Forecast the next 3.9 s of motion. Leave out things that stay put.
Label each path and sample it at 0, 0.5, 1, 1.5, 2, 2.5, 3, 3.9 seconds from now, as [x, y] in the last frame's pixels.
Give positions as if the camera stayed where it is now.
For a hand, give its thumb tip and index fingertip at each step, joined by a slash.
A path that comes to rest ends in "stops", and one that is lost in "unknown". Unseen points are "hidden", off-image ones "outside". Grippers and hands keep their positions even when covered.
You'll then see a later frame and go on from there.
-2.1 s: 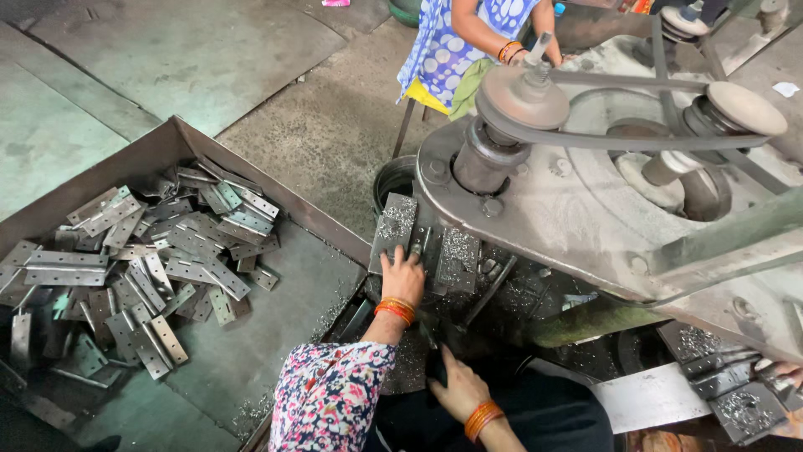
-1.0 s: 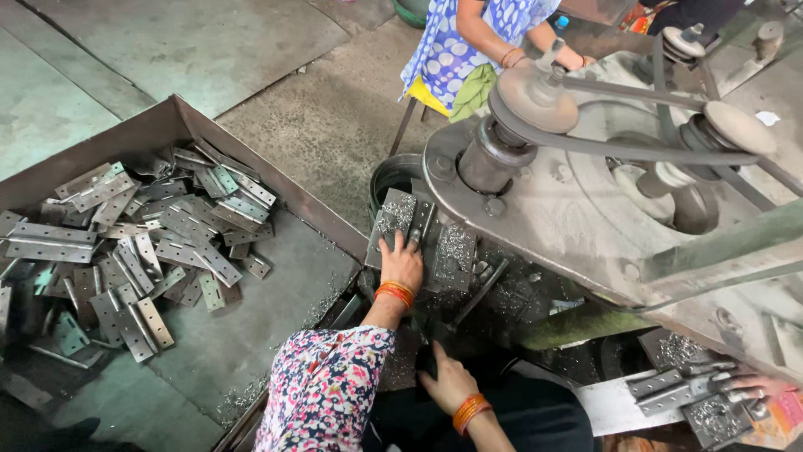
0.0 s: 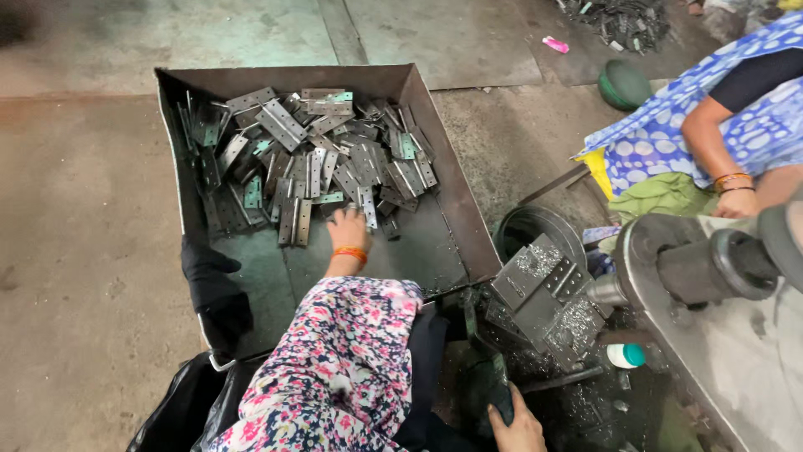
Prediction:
metal lever with dark grip: [499, 399] [498, 397] [497, 395] [496, 393] [497, 389] [497, 386] [514, 412] [513, 406]
steel hinge: hidden hidden hidden [329, 260] [330, 266] [330, 266] [384, 270] [504, 277]
steel hinge: hidden hidden hidden [371, 253] [379, 274] stops
left hand: [363, 232]/[361, 215] [343, 179]/[335, 151] [370, 180]/[357, 159] [406, 256]/[408, 238] [348, 334]/[360, 311] [289, 361]/[301, 333] [353, 296]/[356, 266] [495, 274]/[519, 258]

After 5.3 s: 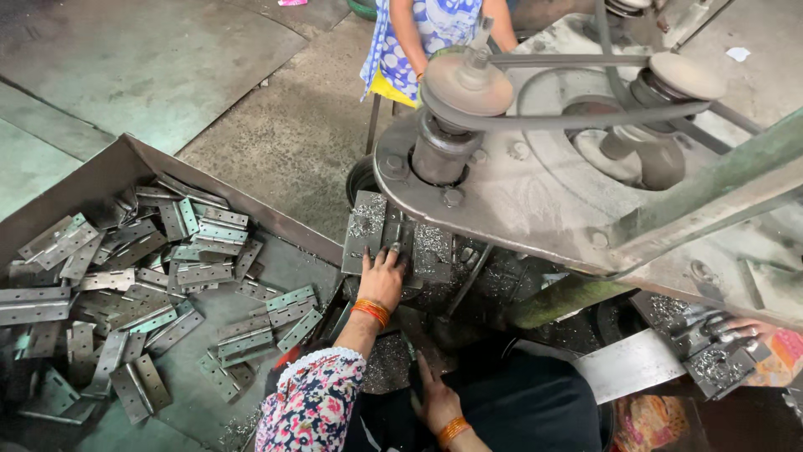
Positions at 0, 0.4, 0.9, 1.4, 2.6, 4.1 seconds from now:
metal lever with dark grip: [415, 377] [418, 357] [418, 358] [417, 361] [417, 363] [417, 379]
steel hinge: [398, 241] [400, 238] [396, 230] [398, 229] [393, 267] [392, 254]
left hand: [398, 274]/[403, 260] [395, 266]/[395, 258] [392, 256]/[392, 251] [393, 259]/[394, 249] [388, 293]/[386, 287] [392, 280]/[391, 276]
right hand: [412, 396]/[422, 349] [417, 377]/[426, 334] [416, 372]/[426, 333] [415, 376]/[424, 335] [411, 379]/[421, 338] [413, 398]/[424, 352]

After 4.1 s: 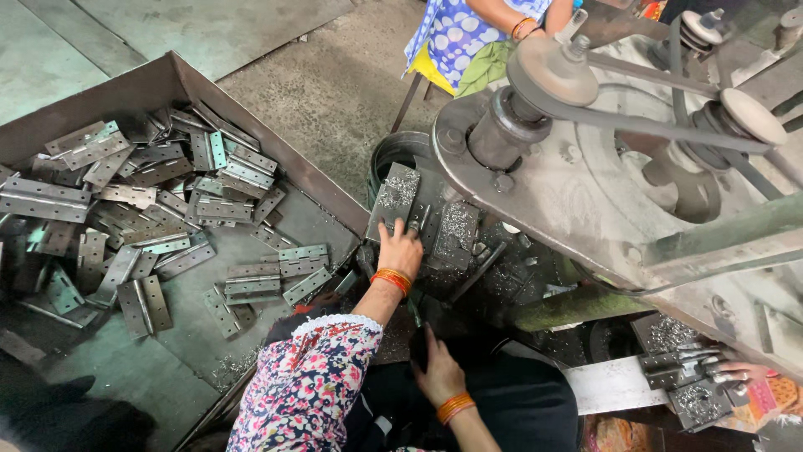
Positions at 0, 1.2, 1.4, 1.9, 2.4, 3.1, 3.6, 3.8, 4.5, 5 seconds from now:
metal lever with dark grip: [420, 348] [418, 345] [416, 357] [410, 362] [416, 365] [424, 338] [427, 343] [423, 346] [425, 335] [424, 336]
steel hinge: [423, 223] [423, 213] [425, 213] [422, 208] [425, 196] [427, 203] [427, 203] [427, 203] hidden hidden
steel hinge: [252, 272] [252, 272] [252, 272] [252, 272] [252, 272] [258, 265] [257, 269] [282, 248] [418, 228] [420, 224]
left hand: [414, 250]/[413, 246] [417, 238]/[415, 233] [417, 238]/[415, 233] [417, 236]/[414, 231] [421, 230]/[418, 226] [257, 278]/[258, 259] [253, 283]/[259, 257] [277, 257]/[284, 228] [412, 261]/[410, 254] [415, 254]/[412, 249]
right hand: [414, 365]/[431, 325] [412, 359]/[425, 320] [409, 376]/[423, 331] [401, 375]/[415, 335] [405, 376]/[418, 334] [418, 351]/[426, 316] [420, 359]/[428, 321] [417, 360]/[425, 322] [419, 354]/[431, 311] [416, 354]/[436, 311]

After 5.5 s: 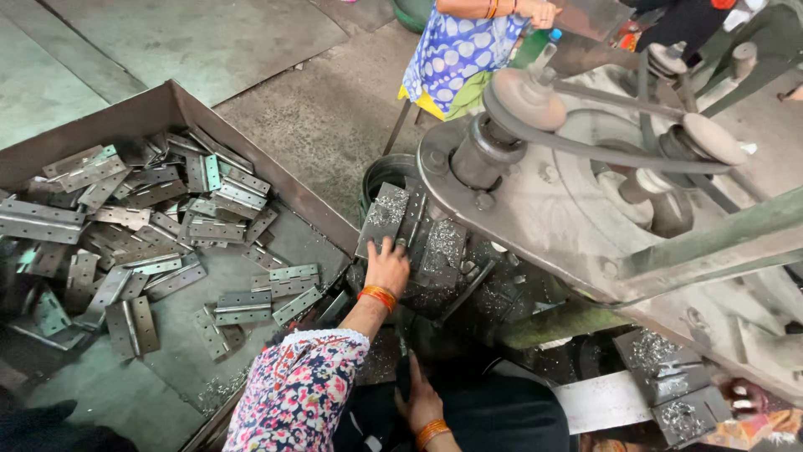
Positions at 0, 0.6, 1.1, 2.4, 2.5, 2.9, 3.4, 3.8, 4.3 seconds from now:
metal lever with dark grip: [404, 374] [407, 369] [408, 364] [406, 370] [407, 363] [406, 365] [412, 354] [416, 348] [428, 374]
steel hinge: [409, 241] [416, 227] [414, 220] [418, 221] [415, 214] [415, 214] [412, 225] [402, 259] [403, 271]
left hand: [404, 268]/[403, 263] [408, 248]/[408, 242] [406, 242]/[405, 236] [402, 240]/[402, 235] [403, 243]/[403, 234] [406, 242]/[407, 232] [405, 255]/[403, 247] [398, 283]/[397, 271] [402, 273]/[405, 262]
right hand: [394, 390]/[416, 348] [397, 385]/[418, 341] [401, 385]/[417, 337] [398, 391]/[418, 347] [399, 384]/[418, 337] [401, 387]/[417, 340] [407, 371]/[423, 331] [408, 366]/[423, 325] [438, 312]/[458, 283]

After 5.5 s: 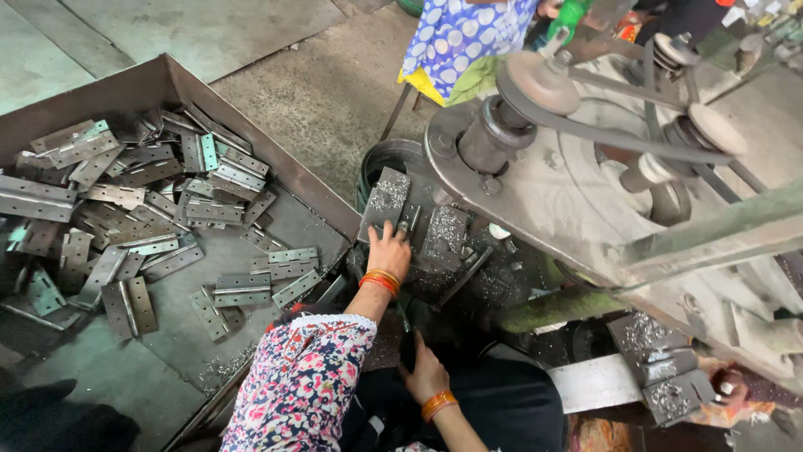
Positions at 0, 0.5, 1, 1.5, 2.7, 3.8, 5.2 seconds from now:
steel hinge: [412, 226] [408, 227] [407, 231] [413, 224] [414, 218] [419, 211] [413, 204]
left hand: [403, 253]/[401, 246] [406, 257]/[402, 250] [404, 261]/[399, 255] [406, 255]/[403, 250] [406, 250]/[403, 245] [406, 238]/[406, 229] [410, 239]/[405, 232]

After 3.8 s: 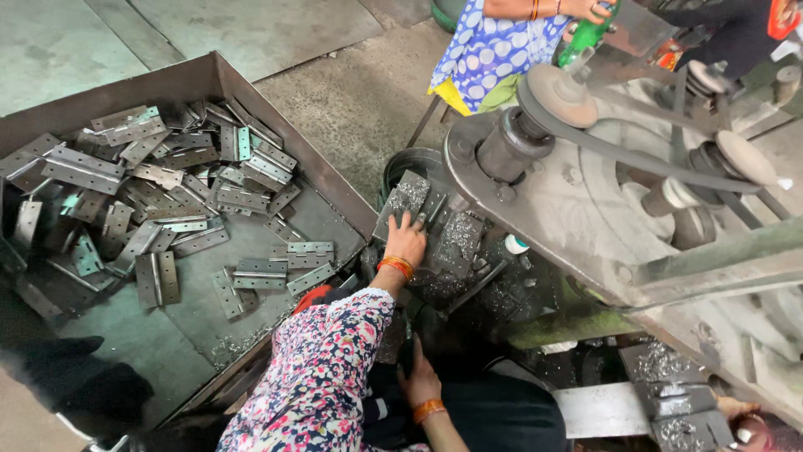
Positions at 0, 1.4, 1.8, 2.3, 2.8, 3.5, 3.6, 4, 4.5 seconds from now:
metal lever with dark grip: [406, 357] [408, 341] [398, 361] [411, 324] stops
steel hinge: [311, 279] [311, 279] [311, 279] [311, 279] [306, 261] [290, 290] [290, 291] [314, 260] [416, 245]
steel hinge: [261, 274] [261, 274] [261, 274] [250, 259] [251, 269] [236, 265] stops
left hand: [418, 236]/[418, 227] [421, 236]/[417, 230] [409, 238]/[413, 227] [294, 265]/[292, 244] [305, 284]/[308, 256] [278, 281]/[266, 257] [277, 275]/[264, 252] [290, 257]/[278, 235] [386, 247]/[381, 231]
right hand: [397, 365]/[417, 329] [402, 354]/[420, 318] [389, 370]/[410, 336] [402, 339]/[419, 305] [411, 344]/[430, 308] [410, 344]/[429, 310] [410, 347]/[429, 312] [410, 351]/[428, 315] [410, 342]/[430, 307]

